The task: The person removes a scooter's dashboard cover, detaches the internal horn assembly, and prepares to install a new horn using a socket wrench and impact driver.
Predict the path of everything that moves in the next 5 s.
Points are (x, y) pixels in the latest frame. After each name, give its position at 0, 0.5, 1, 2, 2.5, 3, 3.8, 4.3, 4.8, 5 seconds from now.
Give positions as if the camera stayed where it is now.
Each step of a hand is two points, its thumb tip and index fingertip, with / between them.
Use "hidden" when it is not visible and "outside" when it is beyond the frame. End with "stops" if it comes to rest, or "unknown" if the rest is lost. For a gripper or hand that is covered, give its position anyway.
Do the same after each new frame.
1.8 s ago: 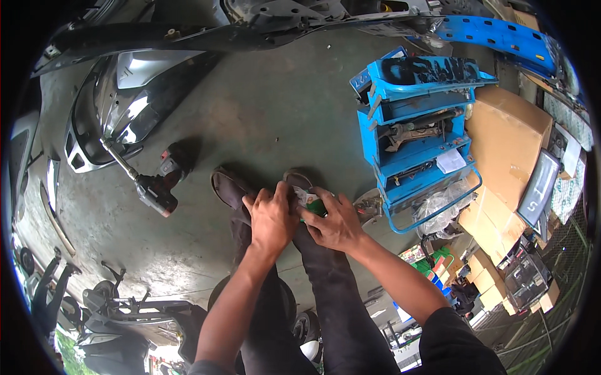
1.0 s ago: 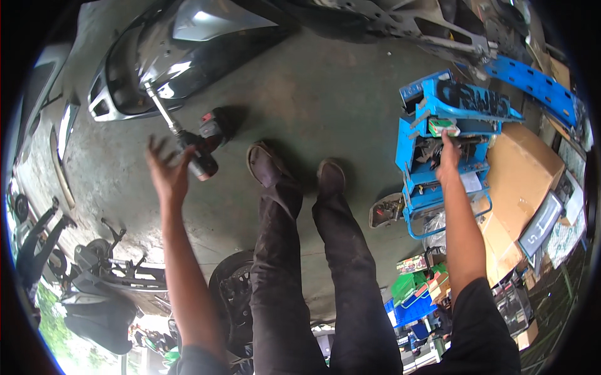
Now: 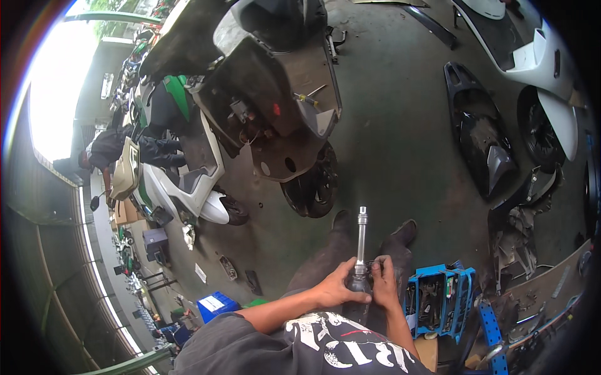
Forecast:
cordless impact driver: (360, 281) (284, 284) (235, 268) (243, 213) (252, 220) (256, 193) (261, 177) stops
chrome socket with extension bar: (362, 234) (263, 240) (223, 208) (239, 147) (267, 150) (258, 134) (260, 124) stops
glossy black disc horn with bracket: (378, 267) (291, 256) (219, 226) (229, 171) (236, 160) (262, 154) (255, 139) stops
left hand: (369, 295)/(366, 265) (275, 254)/(287, 260) (215, 226)/(218, 215) (225, 171)/(233, 164) (233, 157)/(240, 158) (256, 147)/(264, 149) (245, 136)/(263, 135) stops
right hand: (374, 262)/(374, 264) (288, 250)/(298, 246) (227, 232)/(233, 244) (262, 206)/(249, 196) (254, 215)/(270, 205) (257, 192)/(269, 174) (266, 176)/(265, 155) (266, 180)/(261, 158) (261, 180)/(268, 165) (260, 182)/(271, 165)

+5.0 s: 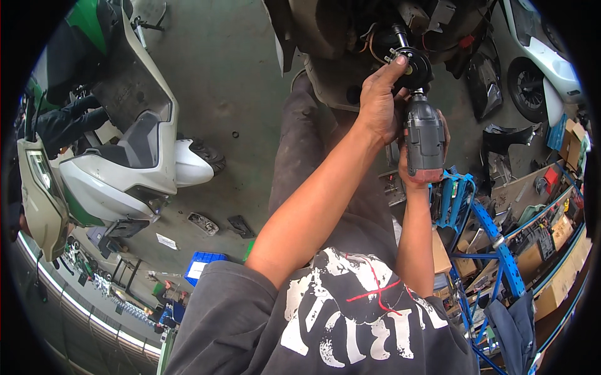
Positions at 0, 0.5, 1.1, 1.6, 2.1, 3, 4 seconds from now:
cordless impact driver: (424, 139) (422, 132) (415, 165) (391, 142) (391, 145) (398, 141) (398, 141)
chrome socket with extension bar: (402, 37) (404, 45) (394, 58) (394, 58) (394, 58) (391, 49) (380, 88)
glossy black disc horn with bracket: (411, 68) (392, 68) (341, 75) (330, 162) (328, 155) (371, 86) (354, 126)
left hand: (400, 57)/(415, 64) (378, 56)/(401, 61) (322, 66)/(342, 54) (332, 167)/(330, 157) (329, 136)/(327, 147) (387, 57)/(363, 20) (359, 113)/(357, 72)
right hand: (398, 133)/(431, 113) (400, 171)/(417, 93) (403, 203)/(415, 144) (379, 153)/(394, 141) (387, 160)/(401, 144) (387, 60)/(392, 41) (376, 100)/(384, 76)

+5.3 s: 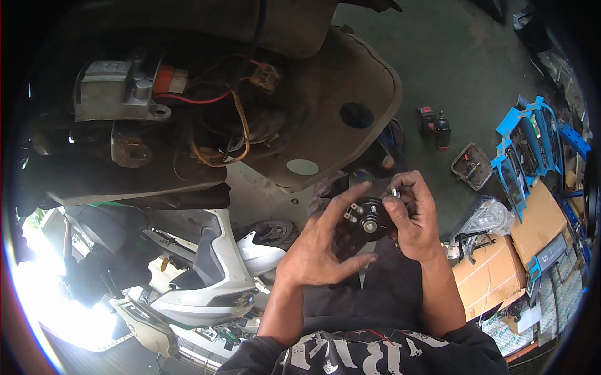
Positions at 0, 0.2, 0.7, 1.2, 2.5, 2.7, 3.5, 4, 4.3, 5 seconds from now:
chrome socket with extension bar: (395, 198) (404, 209) (395, 196) (398, 208) (400, 139) (398, 148) (389, 180) (368, 215) (379, 226) (383, 236)
glossy black disc horn with bracket: (368, 221) (380, 230) (380, 213) (381, 208) (366, 136) (361, 123) (361, 133) stops
dusty grey disc horn with bracket: (266, 127) (266, 127) (266, 127) (272, 133) (331, 183) (334, 174) (331, 180) (329, 227) (340, 230) (348, 258)
left hand: (374, 259)/(362, 190) (377, 266)/(374, 202) (338, 221)/(291, 173) (283, 142)/(240, 130) (335, 173)/(326, 166) (334, 154)/(331, 155) (326, 151)/(313, 145) (301, 210)/(309, 197) (316, 225)/(314, 209) (323, 256)/(325, 232)
right hand: (384, 201)/(389, 191) (396, 199)/(397, 190) (381, 188)/(387, 176) (383, 185)/(392, 178) (383, 124)/(401, 120) (381, 119)/(399, 117) (409, 145)/(403, 149) (360, 229)/(358, 213) (332, 249)/(364, 221) (333, 286)/(384, 267)

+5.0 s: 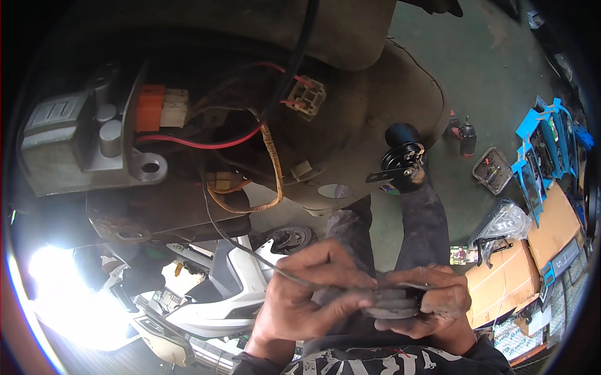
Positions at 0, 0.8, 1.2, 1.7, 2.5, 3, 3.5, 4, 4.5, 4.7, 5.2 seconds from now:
chrome socket with extension bar: (424, 271) (429, 287) (429, 279) (430, 278) (453, 300) (456, 293) (452, 294) (457, 300) (463, 192) (454, 161) (463, 164)
dusty grey disc horn with bracket: (393, 304) (379, 284) (375, 277) (383, 273) (384, 298) (388, 295) (392, 291) (385, 295) (440, 180) (431, 155) (411, 77)
left hand: (369, 306)/(367, 273) (352, 268)/(347, 259) (348, 263)/(341, 253) (334, 315)/(337, 282) (351, 300)/(349, 289) (350, 299)/(349, 284) (366, 303)/(361, 276) (329, 286)/(343, 277) (345, 232)/(353, 189) (338, 206)/(369, 172) (347, 186)/(384, 173)
right hand: (370, 324)/(423, 304) (368, 305)/(409, 274) (375, 295)/(404, 262) (376, 290)/(389, 254) (401, 309)/(407, 273) (401, 305)/(407, 271) (398, 304)/(404, 267) (411, 301)/(419, 263) (448, 176)/(449, 163) (439, 153)/(441, 143) (453, 156)/(450, 146)

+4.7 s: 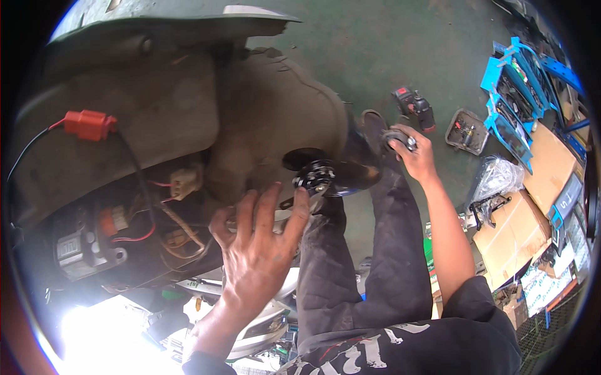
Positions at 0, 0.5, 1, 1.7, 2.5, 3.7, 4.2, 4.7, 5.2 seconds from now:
chrome socket with extension bar: (408, 143) (419, 143) (435, 207) (432, 224) (431, 205) hidden (335, 266) (363, 285) (360, 294)
glossy black disc horn with bracket: (314, 177) (314, 177) (314, 177) (314, 177) (448, 189) (346, 264) (312, 217) (342, 241) (348, 255)
dusty grey disc horn with bracket: (393, 140) (354, 68) (354, 68) (354, 68) hidden hidden hidden hidden hidden
left hand: (278, 230)/(293, 197) (291, 207)/(318, 188) (375, 212)/(375, 196) (338, 236)/(332, 220) (349, 227)/(336, 211) (334, 276)/(340, 248) (263, 214)/(231, 214) (287, 253)/(257, 250) (294, 265)/(261, 267)
right hand: (390, 141)/(391, 129) (405, 139)/(401, 129) (444, 181)/(429, 178) (444, 212)/(441, 207) (447, 190)/(450, 192) (347, 267)/(335, 250) (332, 213)/(313, 197) (365, 235)/(344, 214) (372, 253)/(352, 224)

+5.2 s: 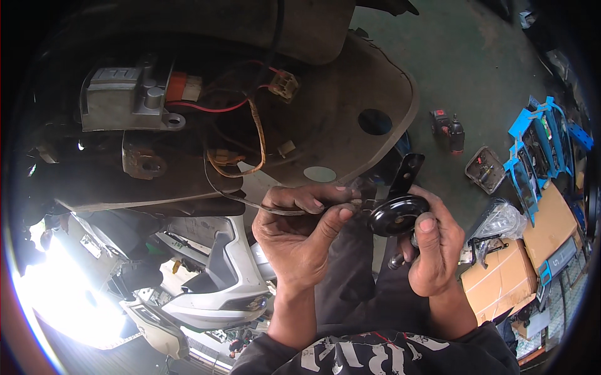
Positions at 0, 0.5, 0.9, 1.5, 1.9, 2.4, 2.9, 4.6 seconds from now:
chrome socket with extension bar: (400, 257) (397, 261) (396, 263) (397, 256) (397, 252) (391, 256) (388, 255) hidden
glossy black disc horn with bracket: (397, 215) (397, 228) (385, 225) (384, 240) (406, 217) (404, 228) (400, 231) (325, 152)
left hand: (348, 210)/(313, 205) (351, 224)/(314, 221) (346, 225)/(327, 229) (342, 231)/(337, 223) (338, 239)/(325, 208) (342, 221)/(335, 212) (342, 222)/(328, 222) (264, 185)/(249, 175)
right hand: (425, 212)/(404, 189) (418, 229)/(404, 199) (408, 217)/(391, 198) (400, 251)/(392, 208) (431, 216)/(407, 191) (425, 233)/(407, 201) (423, 238)/(406, 203) (332, 147)/(328, 132)

